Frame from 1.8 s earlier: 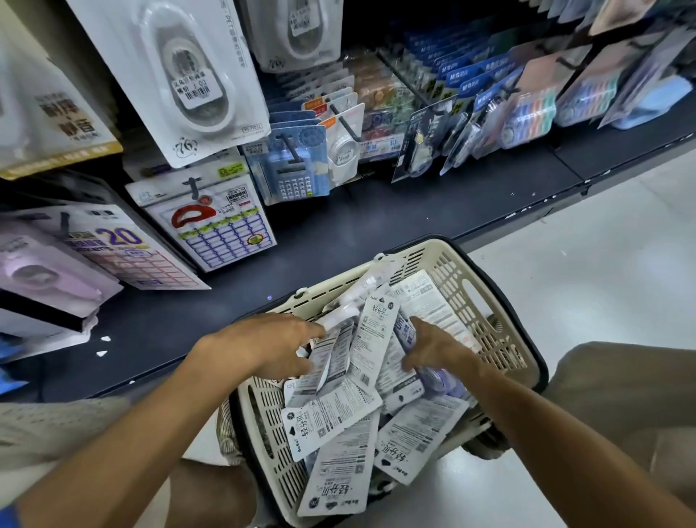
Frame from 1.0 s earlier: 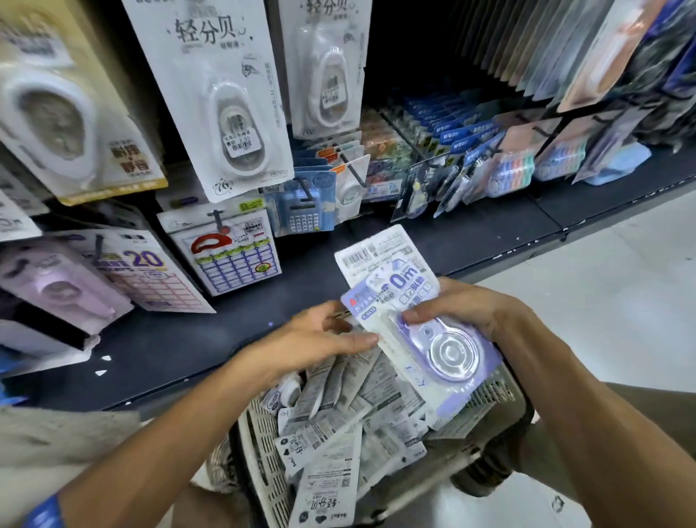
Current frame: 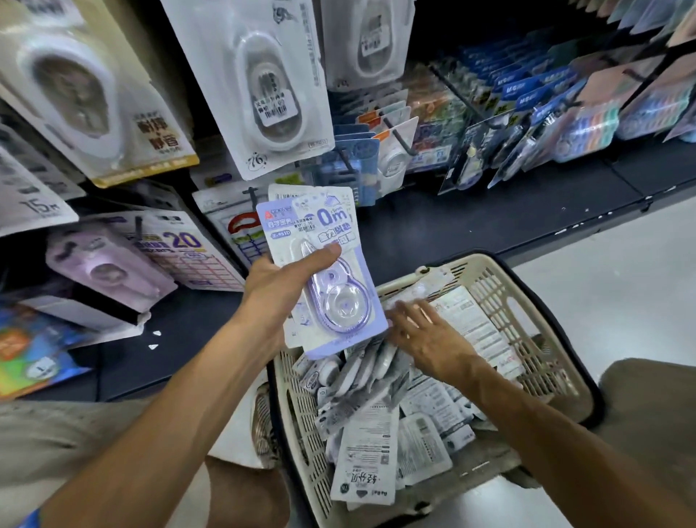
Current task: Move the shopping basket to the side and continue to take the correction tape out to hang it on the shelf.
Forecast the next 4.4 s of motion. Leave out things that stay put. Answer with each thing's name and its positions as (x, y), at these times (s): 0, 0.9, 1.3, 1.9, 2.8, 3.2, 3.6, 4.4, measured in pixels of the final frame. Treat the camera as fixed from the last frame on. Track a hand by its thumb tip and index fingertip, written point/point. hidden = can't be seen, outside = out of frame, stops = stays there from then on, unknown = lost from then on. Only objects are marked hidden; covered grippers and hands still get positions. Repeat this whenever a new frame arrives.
purple correction tape pack: (324, 274) (317, 277) (302, 201) (230, 2) (291, 5) (373, 69) (332, 43) (268, 9)
light blue correction tape pack: (310, 196) (325, 195) (320, 304) (292, 210) (330, 186) (307, 17) outside outside
white correction tape pack with round black logo: hidden (454, 278) (447, 193) outside outside outside stops
white BoBo correction tape pack: hidden (401, 270) (349, 140) hidden hidden hidden outside outside
left hand: (338, 251)/(330, 244) (344, 259)/(339, 253) (399, 217)/(380, 181) (408, 78)/(342, 0) (427, 43)/(361, 1) (463, 135)/(453, 65) (374, 29)/outside outside
right hand: (415, 352)/(378, 320) (444, 301)/(436, 278) (447, 180)/(425, 156) outside outside outside outside outside

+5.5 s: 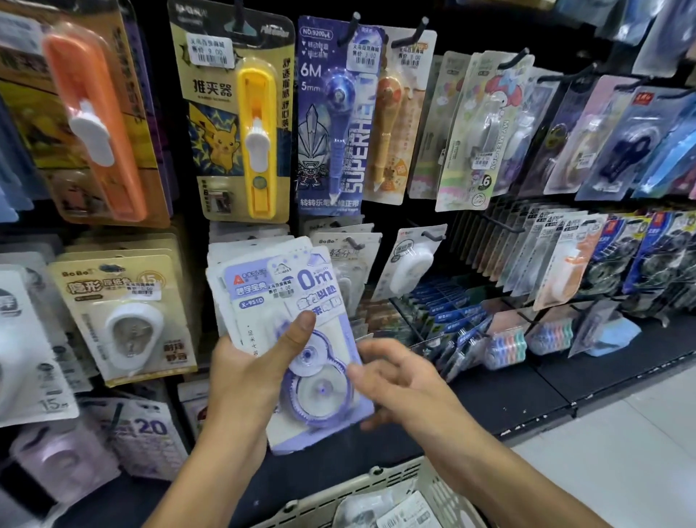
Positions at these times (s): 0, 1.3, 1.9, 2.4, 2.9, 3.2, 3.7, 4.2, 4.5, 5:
purple correction tape pack: (296, 346) (535, 279) (468, 252) (468, 252) (468, 252) (468, 252) (468, 252) (468, 252) hidden hidden
light blue correction tape pack: (261, 253) (327, 328) (388, 337) (510, 257) (551, 290) (543, 304) (549, 293) (461, 247) stops
left hand: (309, 323)/(299, 296) (323, 340)/(316, 308) (324, 361)/(332, 299) (321, 361)/(313, 302) (326, 360)/(318, 300) (324, 361)/(315, 297) (323, 361)/(315, 293) (322, 363)/(314, 298) (331, 384)/(333, 330) outside
right hand: (343, 370)/(346, 362) (571, 290)/(598, 297) (404, 353)/(394, 336) (517, 278)/(507, 283) (545, 301)/(548, 307) (540, 306)/(543, 303) (562, 295)/(558, 294) (546, 314)/(558, 303) (452, 418)/(447, 415) outside

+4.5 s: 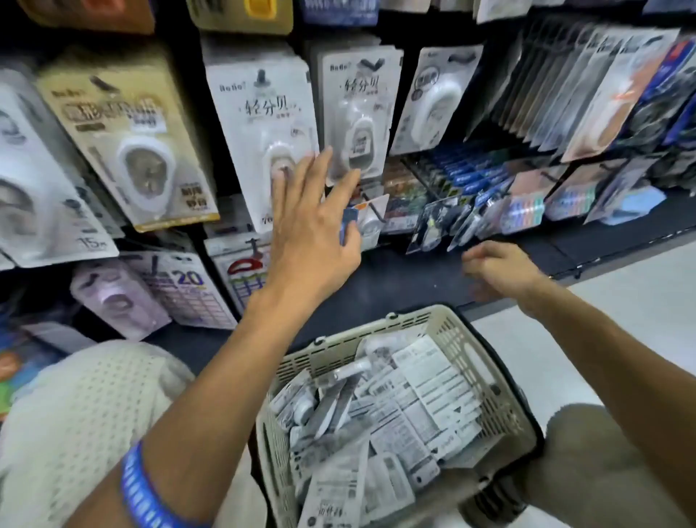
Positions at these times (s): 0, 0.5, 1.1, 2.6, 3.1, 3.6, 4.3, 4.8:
white BoBo correction tape pack: hidden hidden hidden (406, 170) (394, 167) (347, 146) stops
white correction tape pack with round black logo: hidden hidden hidden outside outside (422, 77) (468, 96) outside
white correction tape pack with round black logo: hidden hidden hidden (299, 176) (310, 181) (307, 175) (311, 175) (397, 148)
left hand: (351, 223)/(351, 170) (309, 422)/(319, 397) (321, 396)/(339, 367) (311, 153)/(254, 87) (319, 156)/(264, 100) (315, 138)/(291, 97) (320, 135)/(303, 104) (341, 161)/(324, 119)
right hand: (466, 265)/(461, 263) (405, 444)/(366, 400) (336, 439)/(311, 399) (427, 138)/(424, 127) (410, 131)/(431, 132) (427, 137)/(422, 132) (492, 132)/(513, 126) (400, 150)/(398, 133)

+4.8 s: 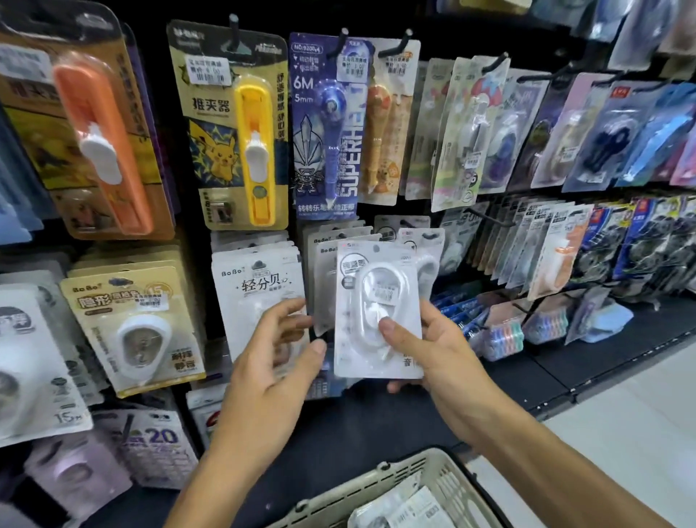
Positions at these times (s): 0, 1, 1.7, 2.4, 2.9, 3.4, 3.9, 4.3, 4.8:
white correction tape pack with round black logo: (377, 309) (448, 285) (398, 263) stops
left hand: (325, 339)/(311, 299) (319, 367)/(309, 303) outside outside outside outside outside outside outside
right hand: (378, 328)/(377, 304) (464, 295)/(459, 283) (424, 520)/(417, 514) outside outside outside outside outside outside

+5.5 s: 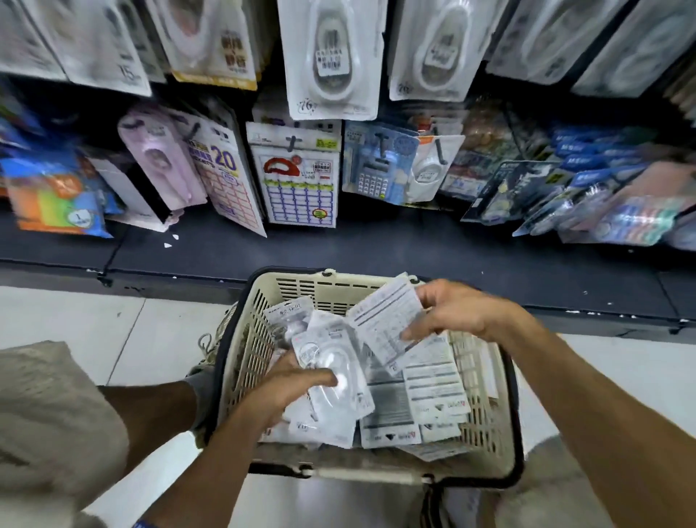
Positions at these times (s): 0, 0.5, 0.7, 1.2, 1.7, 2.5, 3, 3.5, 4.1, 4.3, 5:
white correction tape pack with round black logo: (391, 321) (485, 69) outside outside outside hidden hidden hidden hidden hidden hidden
white correction tape pack with round black logo: (332, 372) (373, 188) (392, 147) (379, 98) (429, 112) (552, 48) stops
white BoBo correction tape pack: hidden hidden hidden hidden hidden (491, 3) outside (549, 28) (454, 28) (470, 20) outside
white BoBo correction tape packs: hidden (384, 256) (385, 230) (390, 205) (393, 213) (402, 216) (381, 141) (392, 212) (364, 230) (372, 223) (317, 114)
left hand: (345, 374)/(330, 350) (447, 113)/(443, 99) (508, 45)/(467, 32) (448, 10)/outside outside (533, 21)/(489, 4) (470, 48)/(453, 22) (576, 72)/(519, 29) outside outside outside
right hand: (407, 334)/(391, 320) (516, 80)/outside (502, 9)/outside outside (533, 11)/(522, 7) (566, 9)/(556, 14) outside outside (472, 13)/(448, 9) (502, 1)/(471, 17) (446, 5)/outside

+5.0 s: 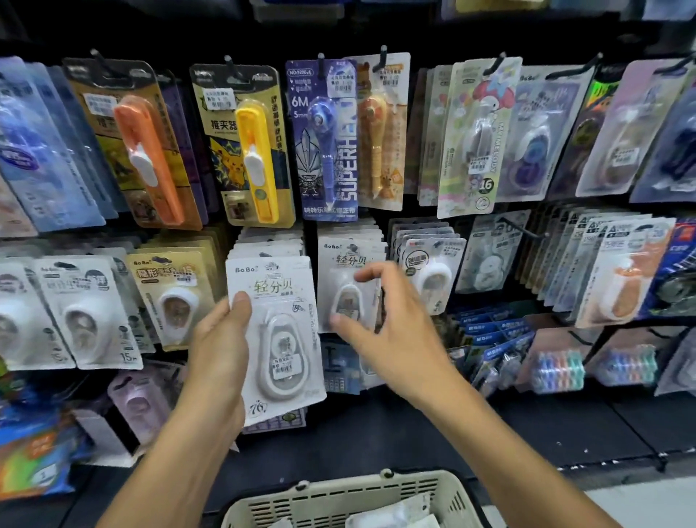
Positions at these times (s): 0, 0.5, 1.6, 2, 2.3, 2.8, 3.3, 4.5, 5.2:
white BoBo correction tape packs: (277, 337) (374, 303) (360, 269) (360, 269) hidden hidden hidden hidden hidden
left hand: (254, 292)/(270, 285) (283, 329)/(286, 278) (286, 389)/(287, 326) outside outside outside outside outside outside
right hand: (330, 327)/(350, 289) (382, 300)/(385, 267) (371, 392)/(362, 375) outside outside outside outside outside outside

